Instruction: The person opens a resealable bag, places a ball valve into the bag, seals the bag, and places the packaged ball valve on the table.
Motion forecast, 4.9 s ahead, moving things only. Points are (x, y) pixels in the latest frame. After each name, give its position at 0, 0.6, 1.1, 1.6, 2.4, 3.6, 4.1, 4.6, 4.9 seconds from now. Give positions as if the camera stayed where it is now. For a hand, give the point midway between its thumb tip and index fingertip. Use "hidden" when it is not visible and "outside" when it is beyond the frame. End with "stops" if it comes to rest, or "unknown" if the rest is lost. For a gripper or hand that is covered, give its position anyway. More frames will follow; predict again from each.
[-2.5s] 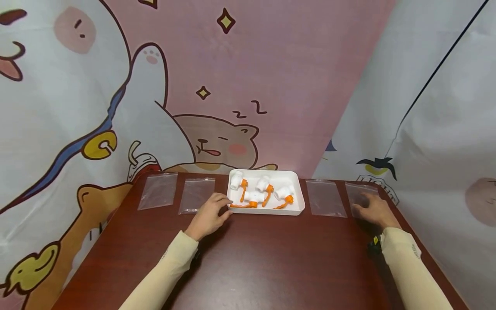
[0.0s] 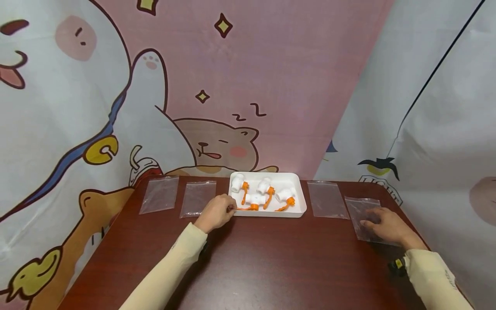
clear resealable plastic bag: (369, 220) (369, 220) (370, 220) (368, 220) (367, 220) (368, 211) (366, 198) (344, 193) (329, 195)
right hand: (370, 218) (387, 201) (385, 203) (385, 208) (386, 204) (387, 191) (388, 185) (373, 180) (355, 183)

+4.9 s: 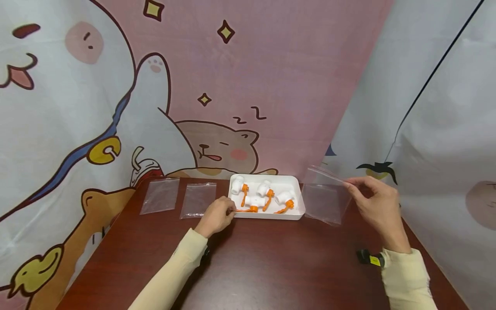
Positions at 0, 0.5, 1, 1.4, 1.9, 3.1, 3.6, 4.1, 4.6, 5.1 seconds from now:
clear resealable plastic bag: (327, 196) (299, 204) (280, 217) (277, 226) (278, 231) (277, 212) (269, 213) (270, 216) (269, 219) (271, 215)
left hand: (240, 214) (245, 208) (254, 192) (268, 202) (270, 213) (273, 214) (274, 216) (277, 218) (273, 220) (264, 217)
right hand: (353, 185) (325, 192) (298, 202) (289, 208) (286, 210) (275, 210) (275, 213) (274, 217) (276, 219) (284, 216)

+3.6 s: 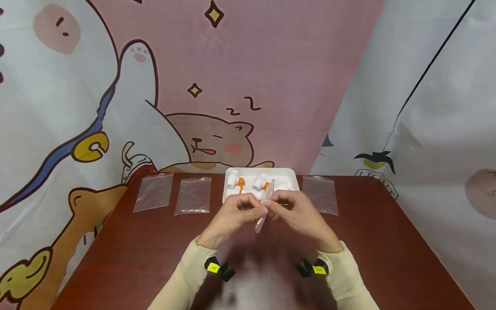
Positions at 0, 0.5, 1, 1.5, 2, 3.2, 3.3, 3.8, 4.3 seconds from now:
clear resealable plastic bag: (265, 209) (266, 212) (265, 215) (267, 211) (269, 209) (266, 215) (266, 217) (269, 210) (277, 213)
left hand: (270, 213) (274, 214) (269, 217) (260, 213) (251, 211) (248, 217) (247, 218) (254, 213) (243, 200)
right hand: (271, 209) (271, 214) (272, 215) (280, 211) (291, 209) (289, 209) (289, 210) (283, 196) (289, 193)

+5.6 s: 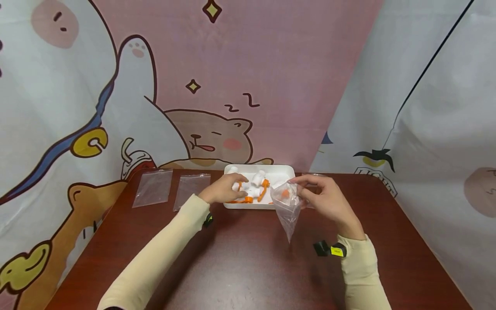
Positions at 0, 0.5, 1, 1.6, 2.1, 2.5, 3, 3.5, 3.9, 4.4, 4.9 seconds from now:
white ball valve with orange handle: (250, 193) (254, 193) (255, 194) (255, 193) (254, 191) (251, 188) (249, 183) (248, 176) (252, 170) (261, 164) (276, 165)
left hand: (253, 188) (261, 194) (263, 194) (262, 195) (261, 194) (258, 189) (258, 181) (259, 173) (261, 167) (266, 159) (279, 160)

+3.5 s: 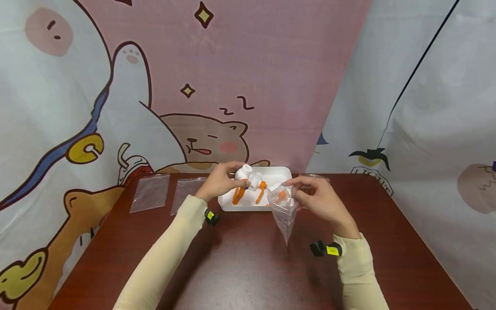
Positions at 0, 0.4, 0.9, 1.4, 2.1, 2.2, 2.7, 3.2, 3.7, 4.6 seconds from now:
clear resealable plastic bag: (284, 212) (283, 212) (283, 212) (282, 215) (281, 218) (280, 219) (282, 221) (283, 222) (284, 217) (281, 215)
white ball valve with orange handle: (243, 177) (245, 172) (251, 166) (264, 166) (279, 180) (281, 184) (281, 193) (278, 195) (277, 196) (275, 216)
left hand: (254, 175) (256, 168) (260, 161) (272, 162) (287, 178) (288, 181) (292, 195) (292, 196) (289, 197) (282, 194)

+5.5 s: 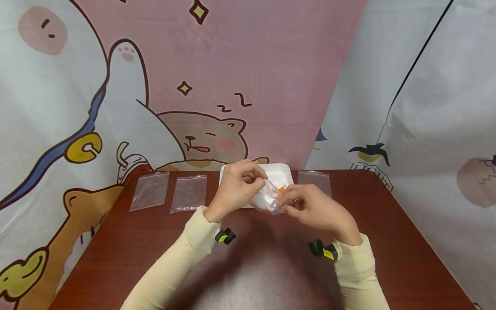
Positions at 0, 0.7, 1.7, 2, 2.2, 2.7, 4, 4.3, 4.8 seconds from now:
clear resealable plastic bag: (270, 199) (272, 210) (268, 204) (265, 201) (264, 198) (263, 206) (265, 207) stops
white ball valve with orange handle: (268, 198) (276, 210) (261, 204) (259, 201) (259, 199) (260, 206) (264, 208) stops
left hand: (269, 180) (258, 195) (259, 191) (260, 184) (262, 179) (268, 188) (273, 192) stops
right hand: (286, 211) (293, 200) (294, 194) (295, 190) (296, 186) (282, 193) (278, 197) stops

